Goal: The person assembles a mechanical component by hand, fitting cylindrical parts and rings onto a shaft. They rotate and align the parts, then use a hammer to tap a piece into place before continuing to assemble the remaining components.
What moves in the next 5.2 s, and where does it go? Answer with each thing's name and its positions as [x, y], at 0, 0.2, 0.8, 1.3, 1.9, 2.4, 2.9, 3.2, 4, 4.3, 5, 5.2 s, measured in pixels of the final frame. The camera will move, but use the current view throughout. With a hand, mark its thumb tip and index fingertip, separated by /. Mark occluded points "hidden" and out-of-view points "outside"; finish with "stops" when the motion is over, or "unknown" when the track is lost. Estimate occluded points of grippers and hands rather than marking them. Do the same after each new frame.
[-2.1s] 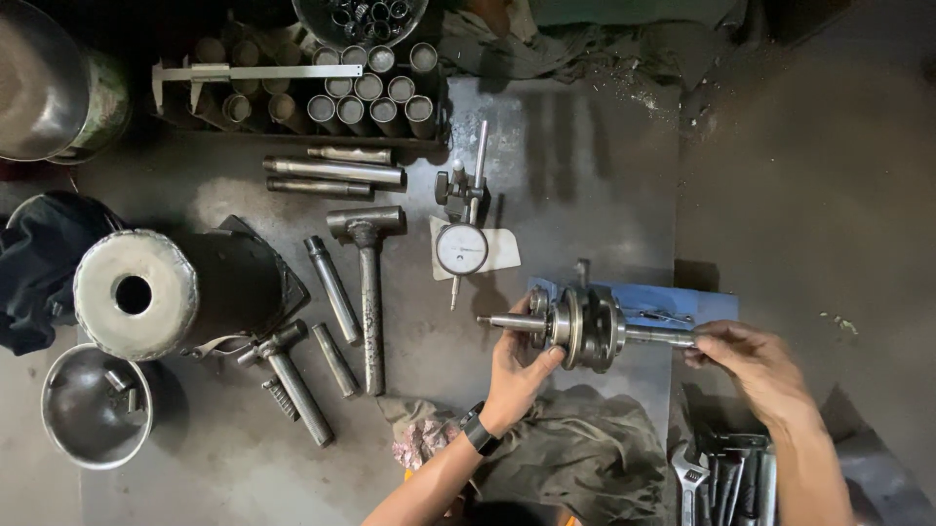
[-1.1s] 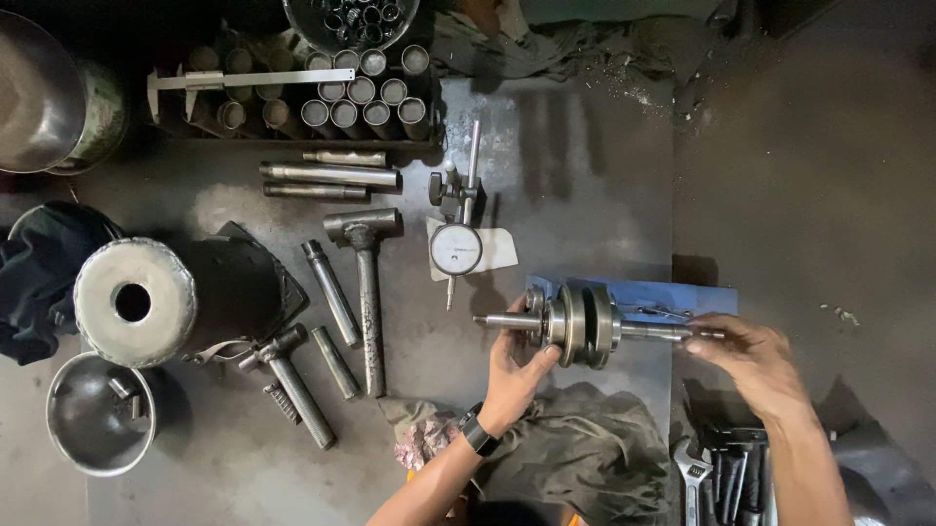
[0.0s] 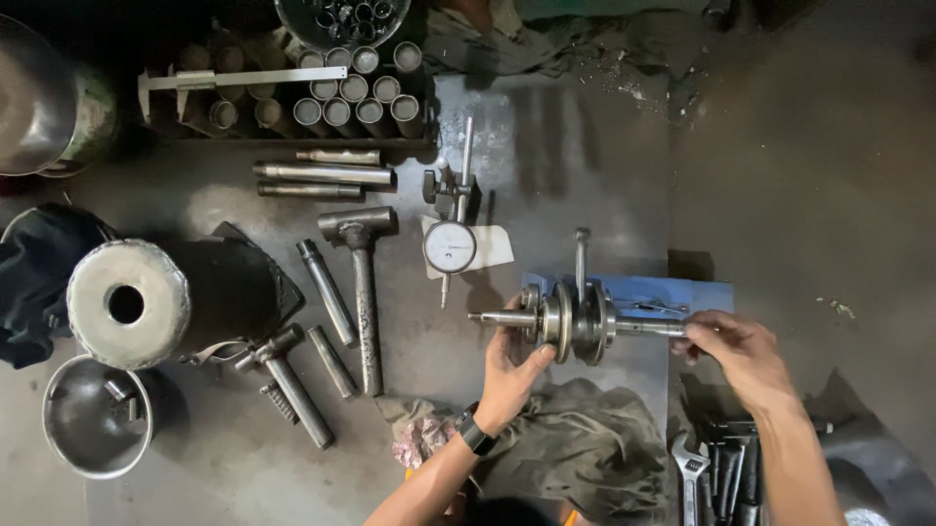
steel crankshaft with connecting rod: [581, 321] [581, 320] [570, 317] [560, 315] [544, 310] [540, 307] [550, 313] [556, 308] [575, 310] [579, 306] [592, 313] [587, 314]
left hand: [551, 351]/[523, 295] [550, 351]/[523, 296] [537, 354]/[509, 299] [525, 355]/[501, 300] [513, 355]/[492, 309] [509, 353]/[488, 309] [510, 348]/[487, 296] [504, 328]/[489, 293] [512, 321]/[504, 287] [474, 347]/[485, 332] [525, 328]/[525, 304] [526, 322]/[528, 303]
right hand: [694, 329]/[683, 332] [683, 347]/[685, 322] [680, 340]/[681, 317] [678, 327]/[674, 315] [710, 285]/[680, 295] [659, 309]/[650, 320] [670, 331]/[671, 271] [683, 266]/[673, 244] [569, 220]/[570, 247] [556, 219]/[566, 210] [574, 233]/[583, 243] [652, 333]/[643, 306]

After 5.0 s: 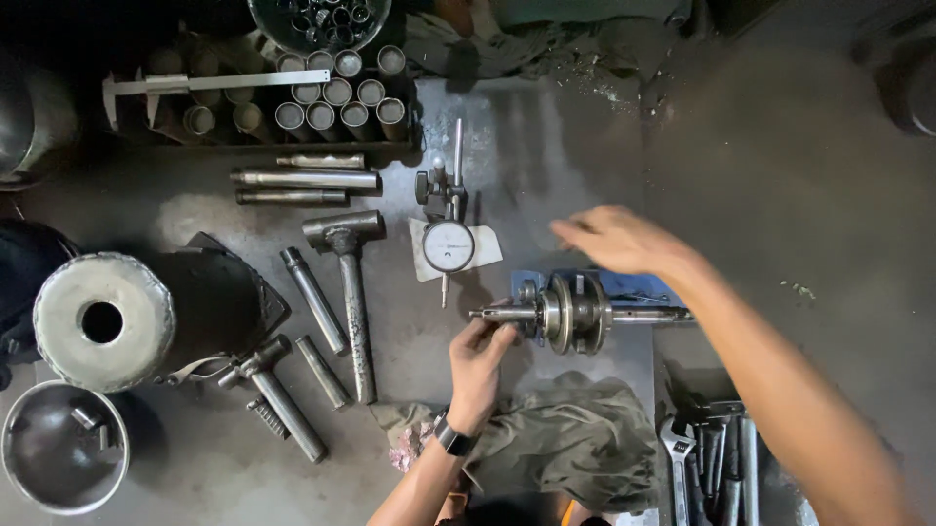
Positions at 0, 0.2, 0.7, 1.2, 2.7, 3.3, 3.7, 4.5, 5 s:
steel crankshaft with connecting rod: [575, 311] [571, 313] [594, 362] [622, 374] [569, 319] stops
left hand: [510, 329]/[508, 305] [512, 323]/[512, 305] [498, 291]/[551, 296] [570, 241]/[617, 281] [513, 328]/[518, 325] [550, 350]/[509, 292] [549, 349]/[511, 294] [547, 349]/[511, 295] [548, 340]/[516, 282]
right hand: [555, 232]/[562, 242] [636, 328]/[625, 301] [678, 417]/[659, 394] [784, 403]/[697, 336] [595, 336]/[592, 316] [673, 304]/[666, 304] [648, 323]/[642, 321] [647, 330]/[646, 322] [657, 314]/[644, 328]

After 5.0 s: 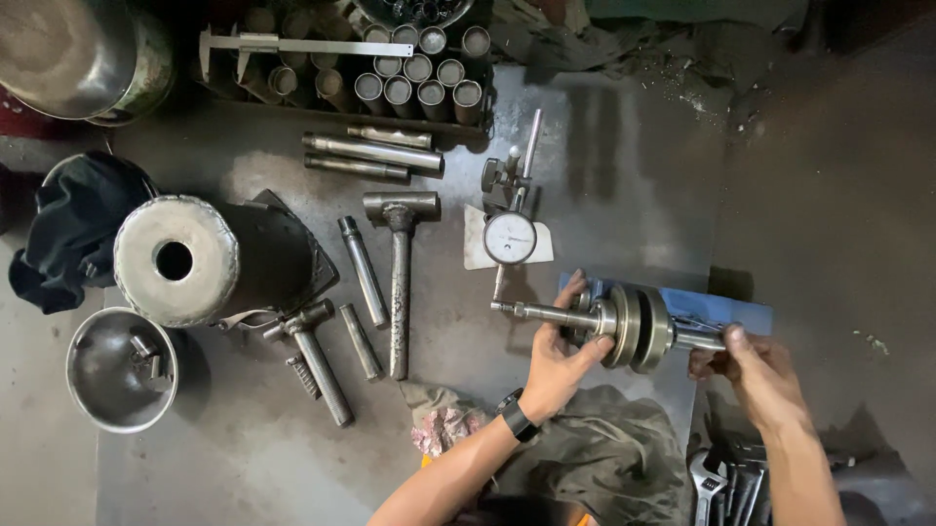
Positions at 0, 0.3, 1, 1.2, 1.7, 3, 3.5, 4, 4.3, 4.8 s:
steel crankshaft with connecting rod: [635, 327] [637, 328] [633, 329] [631, 328] [631, 332] [607, 325] stops
left hand: [609, 343]/[583, 280] [609, 343]/[580, 277] [607, 345]/[579, 279] [606, 345]/[577, 280] [606, 347]/[579, 282] [566, 353]/[551, 306] stops
right hand: [723, 335]/[706, 348] [705, 358]/[708, 330] [700, 360]/[708, 330] [712, 348]/[704, 319] [708, 354]/[701, 342] [686, 353]/[690, 327] [711, 322]/[683, 333] [684, 350]/[687, 327] [703, 330]/[691, 308] [710, 321]/[684, 314]

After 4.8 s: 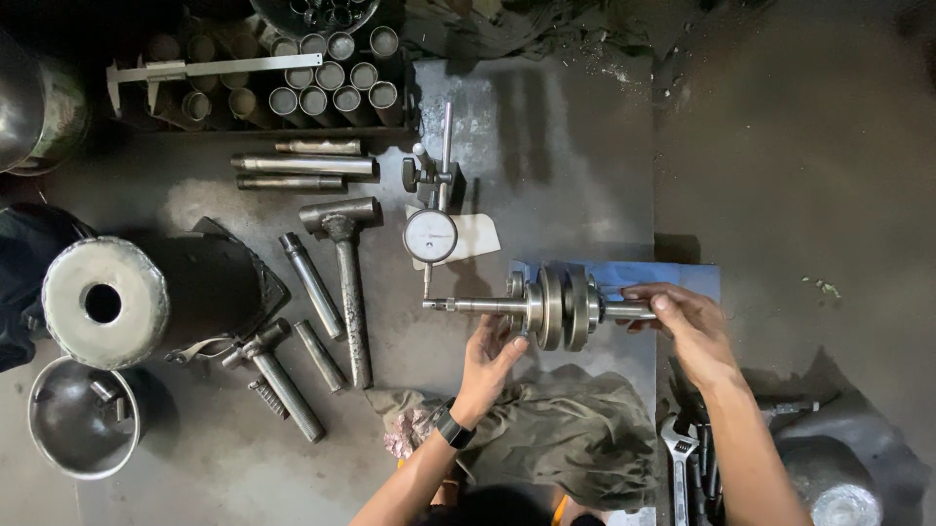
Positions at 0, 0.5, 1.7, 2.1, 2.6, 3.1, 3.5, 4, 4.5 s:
steel crankshaft with connecting rod: [562, 307] [561, 309] [105, 405] [100, 323] [107, 329] stops
short ridged steel wedge punch: [266, 412] [266, 412] [266, 412] [266, 412] [266, 412] [307, 401] outside [8, 340] [41, 344]
short dark steel bar with flared end: [324, 370] [324, 370] [324, 370] [324, 370] [324, 370] [362, 368] [362, 334] [220, 367] outside
left hand: [521, 341]/[509, 303] [522, 343]/[507, 306] [101, 420]/[101, 400] [106, 346]/[113, 335] [241, 400]/[226, 398] [320, 401]/[315, 395] [59, 460]/[15, 428] [67, 332]/[33, 311] [82, 343]/[12, 329]
right hand: [655, 296]/[632, 292] [654, 298]/[633, 295] [206, 322]/[187, 306] [178, 264]/[161, 252] [312, 268]/[311, 248] [354, 351]/[361, 326] [405, 298]/[403, 302] [311, 352]/[300, 365] outside

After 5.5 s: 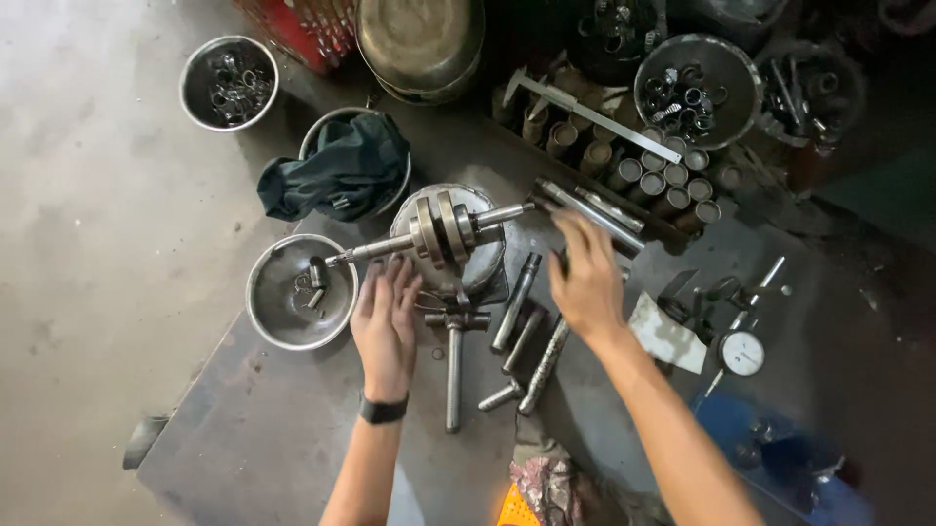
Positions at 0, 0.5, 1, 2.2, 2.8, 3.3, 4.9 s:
steel crankshaft with connecting rod: [442, 231] [543, 295] [859, 521] [755, 459] [749, 463] [736, 462] [758, 460]
left hand: [384, 280]/[386, 258] [449, 297]/[460, 271] [762, 474]/[774, 457] [732, 462]/[712, 398] [738, 472]/[709, 407] [733, 470]/[706, 406] [694, 443]/[694, 431]
right hand: [550, 256]/[560, 220] [651, 335]/[650, 292] outside [827, 513]/[805, 508] [808, 522]/[808, 499] [794, 519]/[788, 509] [825, 431]/[826, 395]

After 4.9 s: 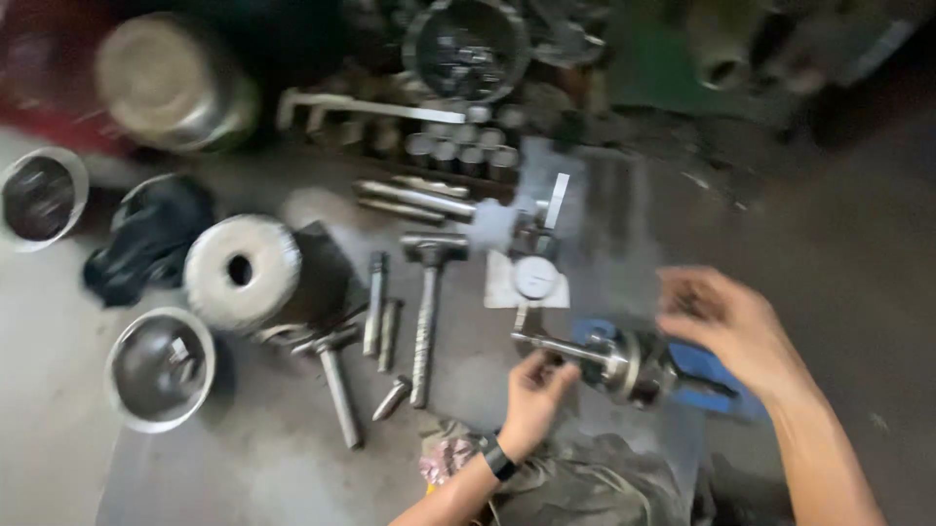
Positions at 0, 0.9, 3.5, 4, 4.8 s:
steel crankshaft with connecting rod: [636, 368] [389, 353] [217, 291] stops
dial indicator on magnetic stand: [537, 260] [537, 260] [590, 204] [593, 181] [593, 181]
white paper piece: [524, 289] [524, 289] [524, 289] [544, 303] [591, 415]
left hand: [571, 374]/[571, 363] [388, 390]/[380, 339] [554, 219]/[546, 224] [521, 322]/[539, 271] [580, 417]/[560, 375]
right hand: [662, 323]/[659, 287] [493, 350]/[466, 258] [582, 512]/[576, 485] [531, 498]/[533, 479] [590, 467]/[588, 470]

